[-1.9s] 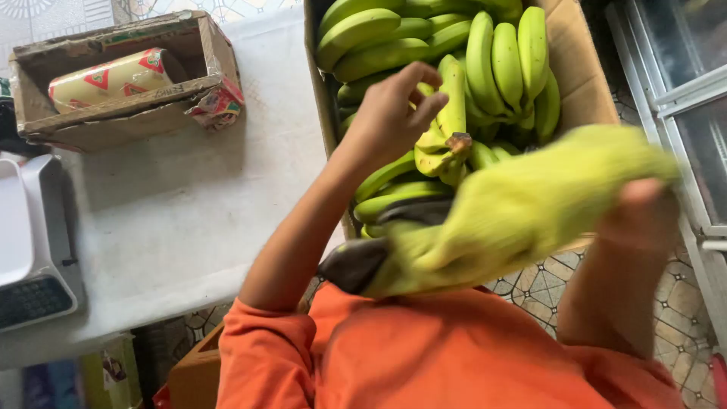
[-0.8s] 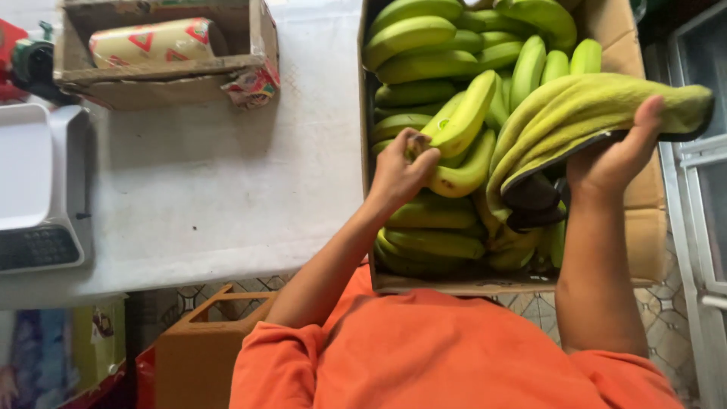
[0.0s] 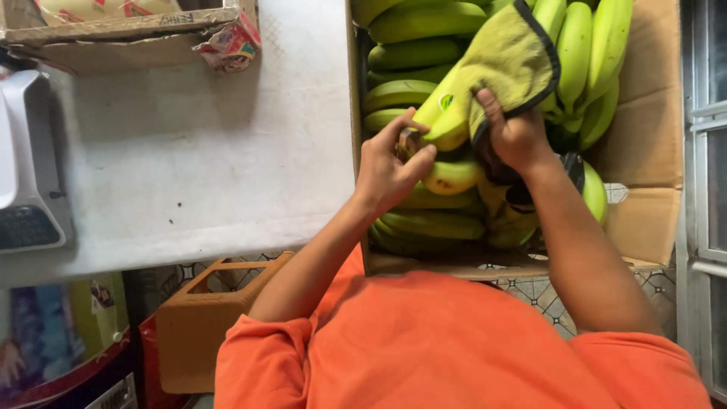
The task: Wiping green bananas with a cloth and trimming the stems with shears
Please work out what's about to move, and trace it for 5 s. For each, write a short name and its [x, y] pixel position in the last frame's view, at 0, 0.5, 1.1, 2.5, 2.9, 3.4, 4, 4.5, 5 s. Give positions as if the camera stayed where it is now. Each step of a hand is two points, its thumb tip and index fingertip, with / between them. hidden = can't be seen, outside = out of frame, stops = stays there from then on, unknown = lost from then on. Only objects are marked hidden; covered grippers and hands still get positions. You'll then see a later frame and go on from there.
yellow-green cloth with dark backing: [509, 74] [571, 84] [508, 90] [475, 117] [520, 107] [524, 108] [525, 100] [494, 97] [537, 93]
green banana bunch with sticker: [449, 123] [478, 121] [450, 114] [442, 151] [462, 127] [466, 122] [469, 109] [453, 98] [473, 110]
left hand: [427, 150]/[424, 131] [429, 161]/[429, 147] [419, 143]/[418, 125] [424, 150]/[427, 132] [425, 146]/[430, 124] [425, 148]/[446, 99] [472, 137]/[454, 109] [454, 117]/[436, 74] [473, 143]/[469, 93]
right hand: [475, 90]/[494, 76] [593, 42]/[603, 31] [482, 84]/[493, 68] [450, 149]/[449, 121] [507, 73]/[531, 94] [513, 72]/[537, 88] [520, 66]/[533, 59] [453, 121]/[474, 81] [549, 41]/[554, 42]

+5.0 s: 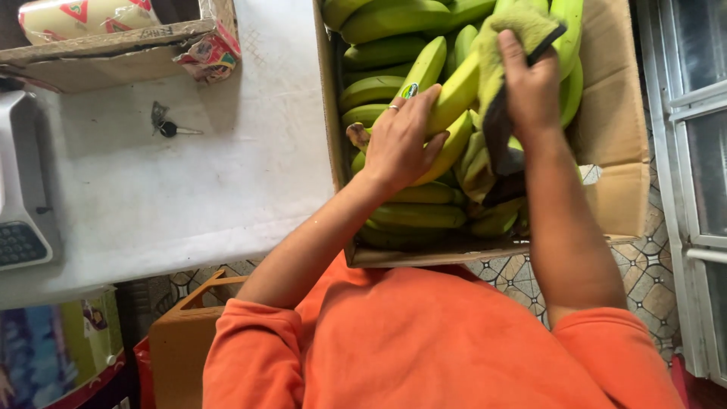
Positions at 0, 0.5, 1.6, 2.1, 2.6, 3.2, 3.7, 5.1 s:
yellow-green cloth with dark backing: [500, 85] [523, 143] [515, 139] [492, 151] [495, 156] [533, 143] [471, 155] [535, 100]
green banana bunch with sticker: [441, 105] [462, 119] [461, 137] [468, 132] [467, 132] [454, 111] [442, 92] [435, 100]
left hand: [445, 136]/[435, 88] [464, 147]/[469, 109] [470, 166]/[493, 141] [473, 175]/[491, 149] [466, 177]/[469, 133] [456, 148]/[426, 123] [446, 119]/[414, 102] [421, 150]/[416, 111]
right hand: [504, 35]/[512, 36] [489, 65]/[484, 70] [510, 119]/[495, 123] [443, 107]/[446, 123] [474, 104]/[477, 127] [557, 58]/[518, 63] [457, 70]/[466, 115] [599, 24]/[560, 32]

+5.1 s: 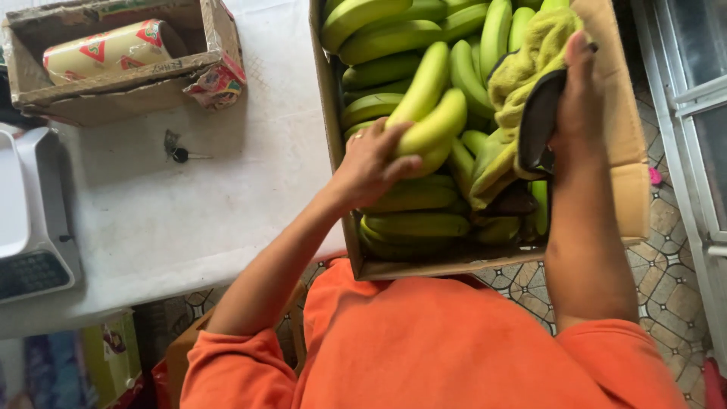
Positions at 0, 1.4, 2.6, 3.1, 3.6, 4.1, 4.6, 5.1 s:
yellow-green cloth with dark backing: [526, 108] [453, 164] [484, 108] [424, 98] [458, 100] [454, 137] [444, 164] [425, 186]
green banana bunch with sticker: [429, 114] [418, 99] [416, 101] [405, 113] [414, 101] stops
left hand: [419, 162]/[413, 125] [414, 139]/[399, 108] [405, 137]/[396, 118] [400, 143]/[397, 120] [410, 137]/[397, 115] [415, 141]/[397, 117] stops
right hand: [579, 34]/[545, 43] [441, 115]/[449, 127] [471, 89]/[477, 98] [403, 119]/[422, 118] [453, 33]/[462, 61] [442, 62]/[448, 83] [427, 145]/[442, 144] [408, 190]/[434, 185]

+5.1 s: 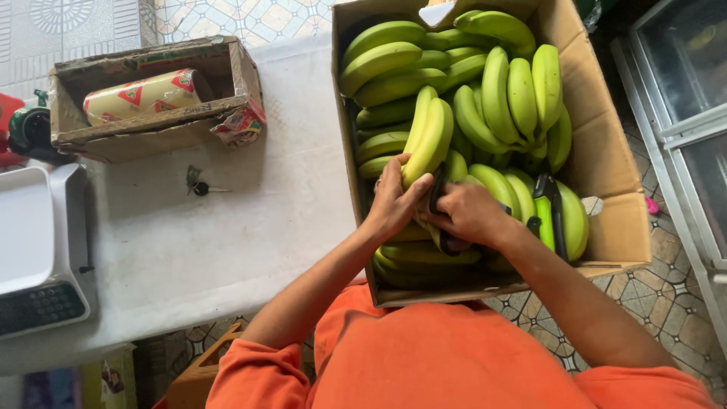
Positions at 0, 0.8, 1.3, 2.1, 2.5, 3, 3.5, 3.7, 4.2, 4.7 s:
yellow-green cloth with dark backing: [437, 216] [490, 163] [429, 148] [461, 146] [458, 159] [457, 181] [453, 204] [451, 204] [455, 207] [475, 164]
green banana bunch with sticker: [428, 139] [429, 142] [413, 151] [424, 139] [421, 136] [419, 138] [422, 136] [423, 136] [428, 125] [428, 132]
left hand: [431, 177]/[411, 155] [427, 176]/[410, 157] [416, 176]/[407, 156] [423, 173]/[406, 153] [423, 173]/[406, 152] [424, 171]/[405, 151] [419, 168]/[405, 148] [418, 165]/[405, 149] [438, 139]/[413, 135] [430, 143]/[415, 134]
right hand: [422, 220]/[445, 215] [483, 130]/[485, 161] [406, 131]/[426, 140] [455, 86]/[454, 111] [461, 99]/[463, 122] [458, 119]/[455, 139] [437, 151]/[431, 170] [433, 159]/[429, 178] [437, 169]/[436, 180] [494, 123]/[491, 135]

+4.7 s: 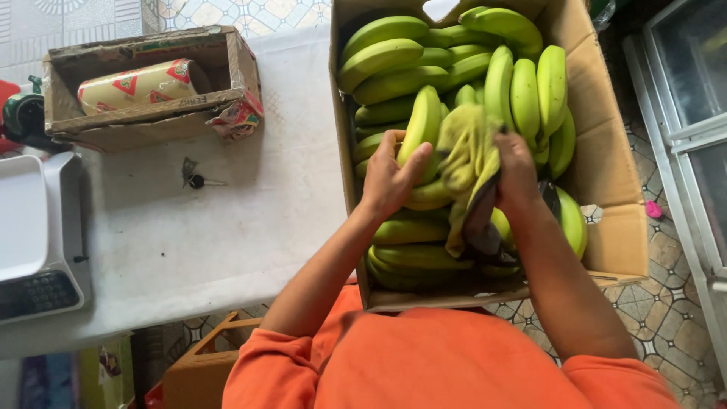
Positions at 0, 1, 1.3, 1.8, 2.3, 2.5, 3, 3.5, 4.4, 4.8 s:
yellow-green cloth with dark backing: [471, 170] [482, 170] [478, 177] [469, 184] [474, 177] [459, 195] [457, 219] [517, 183] [507, 171] [459, 155]
green banana bunch with sticker: [425, 136] [446, 149] [448, 148] [443, 146] [443, 144] [444, 144] [432, 132] [425, 143] [427, 150] [422, 136]
left hand: [425, 148]/[411, 137] [445, 180]/[439, 160] [446, 186]/[437, 156] [441, 178]/[429, 150] [441, 171]/[429, 145] [442, 174]/[429, 146] [429, 155]/[415, 135] [413, 134]/[407, 132] [402, 196]/[424, 140] [430, 169]/[391, 115]
right hand: [493, 130]/[489, 141] [467, 105]/[462, 113] [472, 105]/[466, 113] [479, 113]/[469, 121] [477, 119]/[465, 126] [460, 122]/[452, 132] [424, 181]/[427, 174] [521, 133]/[517, 129] [515, 114]/[509, 120] [445, 147]/[452, 125]

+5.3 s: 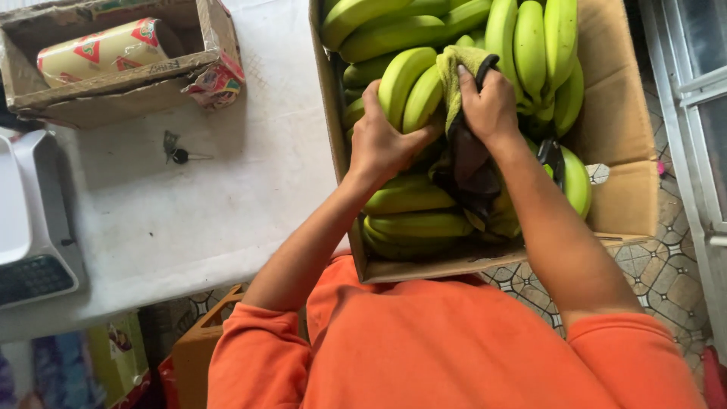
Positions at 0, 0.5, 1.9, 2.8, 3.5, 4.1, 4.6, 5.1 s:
yellow-green cloth with dark backing: [466, 131] [483, 120] [475, 145] [505, 156] [480, 186] [490, 97] [444, 132] [493, 37]
green banana bunch with sticker: [413, 93] [404, 97] [395, 95] [429, 65] [519, 71] [438, 36] [374, 50] [419, 65]
left hand: [434, 126]/[384, 84] [392, 111]/[355, 83] [370, 117]/[328, 89] [338, 72]/[357, 97] [461, 125]/[415, 54] [425, 100]/[416, 63] [375, 88]/[382, 58] [417, 114]/[431, 117]
right hand: [460, 67]/[466, 65] [502, 47]/[496, 68] [467, 73]/[457, 92] [478, 107]/[510, 133] [466, 89]/[476, 106] [443, 91]/[458, 113] [430, 164]/[437, 160] [481, 23]/[491, 1]

